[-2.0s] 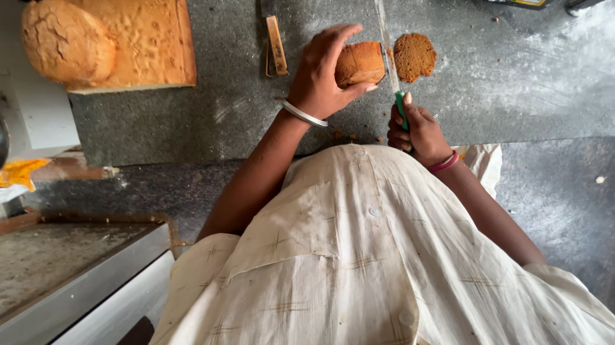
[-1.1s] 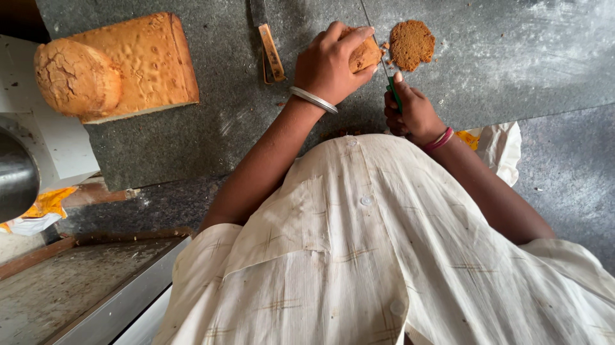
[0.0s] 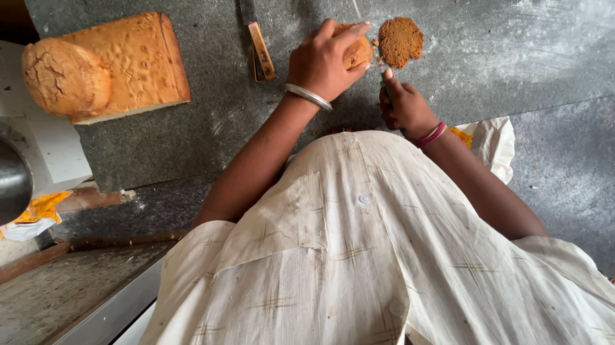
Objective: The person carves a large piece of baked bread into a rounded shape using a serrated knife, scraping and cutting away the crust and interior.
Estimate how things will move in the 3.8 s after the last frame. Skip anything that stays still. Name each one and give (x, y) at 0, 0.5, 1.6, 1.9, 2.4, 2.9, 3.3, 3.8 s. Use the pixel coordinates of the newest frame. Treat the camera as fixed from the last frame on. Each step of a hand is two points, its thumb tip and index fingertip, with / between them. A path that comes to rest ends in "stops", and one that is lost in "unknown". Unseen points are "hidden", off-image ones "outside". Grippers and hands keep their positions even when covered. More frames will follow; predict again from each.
small round brown bread loaf: (354, 50) (348, 44) (357, 39) (364, 35) (340, 44) (354, 56) (360, 48) (364, 44)
left hand: (364, 65)/(365, 23) (359, 61)/(358, 23) (366, 57)/(367, 20) (366, 55)/(375, 18) (348, 78)/outside (362, 78)/(345, 32) (364, 70)/(351, 28) (366, 63)/(356, 25)
right hand: (391, 72)/(390, 103) (389, 74)/(390, 107) (396, 80)/(399, 111) (397, 76)/(399, 111) (393, 81)/(391, 107) (395, 74)/(394, 101) stops

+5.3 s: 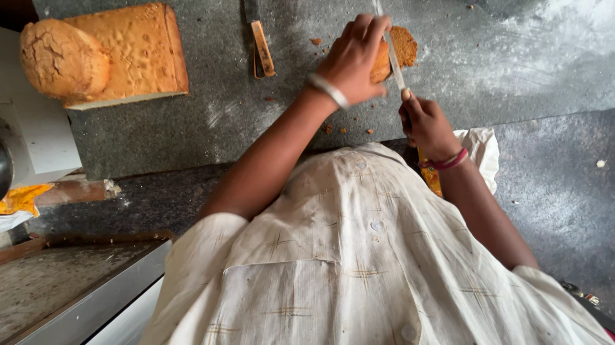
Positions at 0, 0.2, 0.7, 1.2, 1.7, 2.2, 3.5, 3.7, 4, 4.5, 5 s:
small round brown bread loaf: (379, 60) (355, 70) (370, 66) (369, 67) (366, 66) (365, 68) (328, 86) (331, 86) (332, 80) (336, 77) (353, 59)
long green-handled knife: (393, 56) (384, 49) (392, 56) (394, 59) (390, 63) (387, 64) (360, 48) (379, 47) (368, 50) (373, 26) outside
left hand: (387, 88)/(387, 21) (360, 97)/(337, 41) (375, 90)/(367, 38) (372, 89)/(364, 39) (370, 87)/(361, 38) (368, 89)/(363, 42) (328, 107)/(308, 70) (333, 104)/(303, 66) (333, 95)/(302, 58) (339, 88)/(306, 48) (340, 45)/(319, 24)
right hand: (406, 91)/(403, 120) (403, 97)/(399, 124) (410, 98)/(412, 127) (410, 100)/(409, 129) (410, 104)/(408, 133) (406, 105)/(406, 137) (390, 110)/(402, 100) (396, 108)/(407, 102) (391, 113)/(403, 110) (390, 95)/(400, 93) (403, 38)/(403, 46)

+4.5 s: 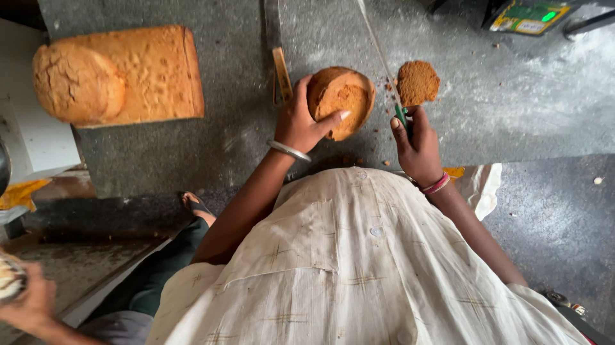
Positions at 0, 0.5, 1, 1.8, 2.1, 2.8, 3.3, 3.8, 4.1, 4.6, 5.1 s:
small round brown bread loaf: (341, 103) (359, 86) (359, 64) (361, 87) (359, 70) (350, 72) (352, 88) (354, 94) (354, 95) (351, 99) (349, 107)
long green-handled knife: (379, 55) outside outside (427, 43) (420, 67) (400, 72) (378, 74) (355, 70) (366, 83) (341, 59) (394, 66)
left hand: (344, 114)/(313, 74) (346, 74)/(326, 50) (346, 61)/(316, 34) (336, 71)/(323, 59) (310, 71)/(309, 55) (357, 82)/(315, 19) (352, 105)/(339, 62) (352, 116)/(346, 68) (353, 115)/(346, 67) (351, 118)/(338, 71) (353, 127)/(336, 78)
right hand: (394, 121)/(403, 118) (408, 69)/(408, 76) (381, 30)/(385, 10) (420, 118)/(416, 116) (407, 142)/(403, 138) (397, 149)/(399, 142) (393, 141)/(404, 126) (393, 145)/(399, 137) (397, 161)/(407, 157) (380, 129)/(391, 126) (402, 127)/(398, 136)

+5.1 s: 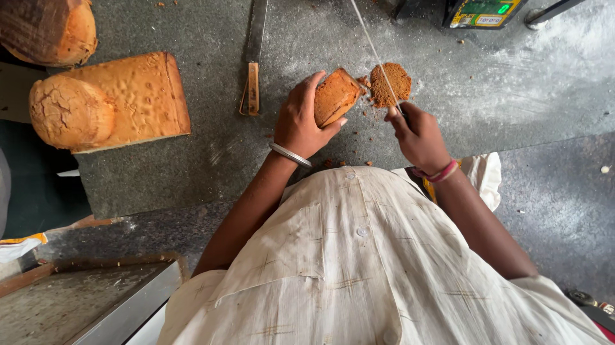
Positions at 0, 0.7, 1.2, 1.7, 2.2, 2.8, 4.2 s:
small round brown bread loaf: (336, 97) (333, 96) (335, 97) (331, 97) (332, 97) (328, 97) (315, 100)
long green-handled knife: (375, 53) (338, 61) (326, 60) (320, 71) (324, 81) (310, 62) (354, 70)
left hand: (342, 117)/(320, 69) (338, 113)/(327, 75) (346, 115)/(328, 79) (341, 112)/(315, 69) (340, 116)/(317, 86) (337, 114)/(312, 76) (320, 120)/(296, 86)
right hand: (391, 110)/(388, 121) (379, 120)/(381, 137) (373, 121)/(377, 135) (373, 127)/(382, 139) (377, 130)/(392, 142) (367, 108)/(381, 116) (396, 123)/(412, 135)

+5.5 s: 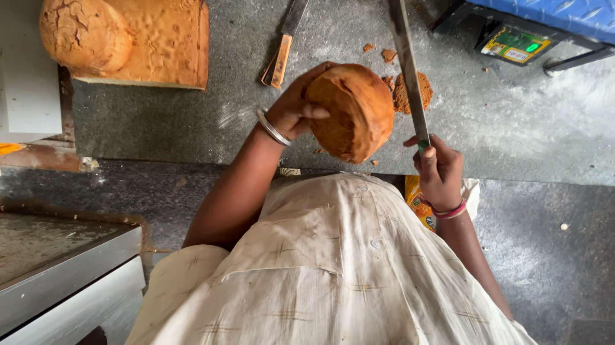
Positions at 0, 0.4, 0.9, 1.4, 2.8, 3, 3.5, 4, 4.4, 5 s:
small round brown bread loaf: (350, 111) (363, 104) (359, 106) (331, 89) (275, 92) (282, 98) (309, 119) (327, 124) (314, 128) (274, 138)
long green-handled knife: (410, 75) (366, 76) (313, 80) (286, 57) (326, 55) (308, 61) (292, 116) (316, 122) (353, 42) (338, 105)
left hand: (330, 122)/(345, 79) (356, 103)/(363, 71) (368, 122)/(349, 74) (345, 108)/(315, 76) (291, 104)/(249, 85) (299, 108)/(257, 91) (326, 121)/(288, 114) (345, 126)/(311, 131) (335, 130)/(294, 132) (236, 142)/(258, 122)
right hand: (423, 146)/(408, 146) (427, 135)/(433, 140) (383, 122)/(410, 123) (347, 123)/(362, 126) (387, 101)/(403, 111) (370, 101)/(384, 109) (371, 107)/(384, 103) (385, 82)/(393, 74) (404, 62)/(418, 72) (355, 171)/(362, 180)

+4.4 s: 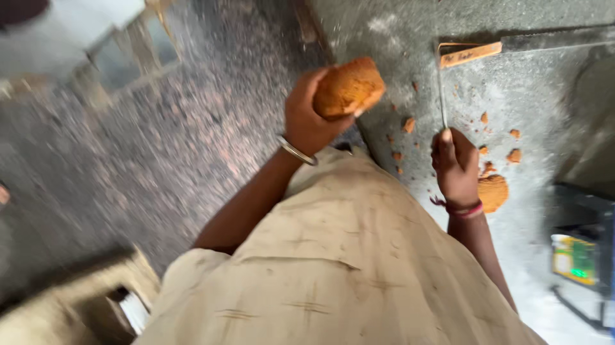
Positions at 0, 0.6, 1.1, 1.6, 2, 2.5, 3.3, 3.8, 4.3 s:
small round brown bread loaf: (348, 89) (318, 53) (348, 81) (369, 98) (372, 93) (371, 99) (367, 91) (364, 94) (359, 98)
long green-handled knife: (442, 81) (379, 101) (317, 52) (348, 73) (357, 79) (356, 76) (347, 75) (352, 104) (358, 113)
left hand: (354, 110)/(334, 72) (293, 12)/(325, 25) (329, 32)/(343, 62) (341, 56)/(362, 82) (337, 56)/(365, 75) (345, 56)/(369, 80) (336, 50)/(359, 84) (335, 58)/(361, 84) (331, 65)/(358, 75)
right hand: (441, 138)/(436, 153) (327, 148)/(321, 157) (283, 140)/(287, 155) (332, 164)/(340, 178) (350, 164)/(359, 182) (346, 164)/(356, 177) (335, 163)/(345, 181) (345, 176)/(355, 192) (351, 181)/(362, 194)

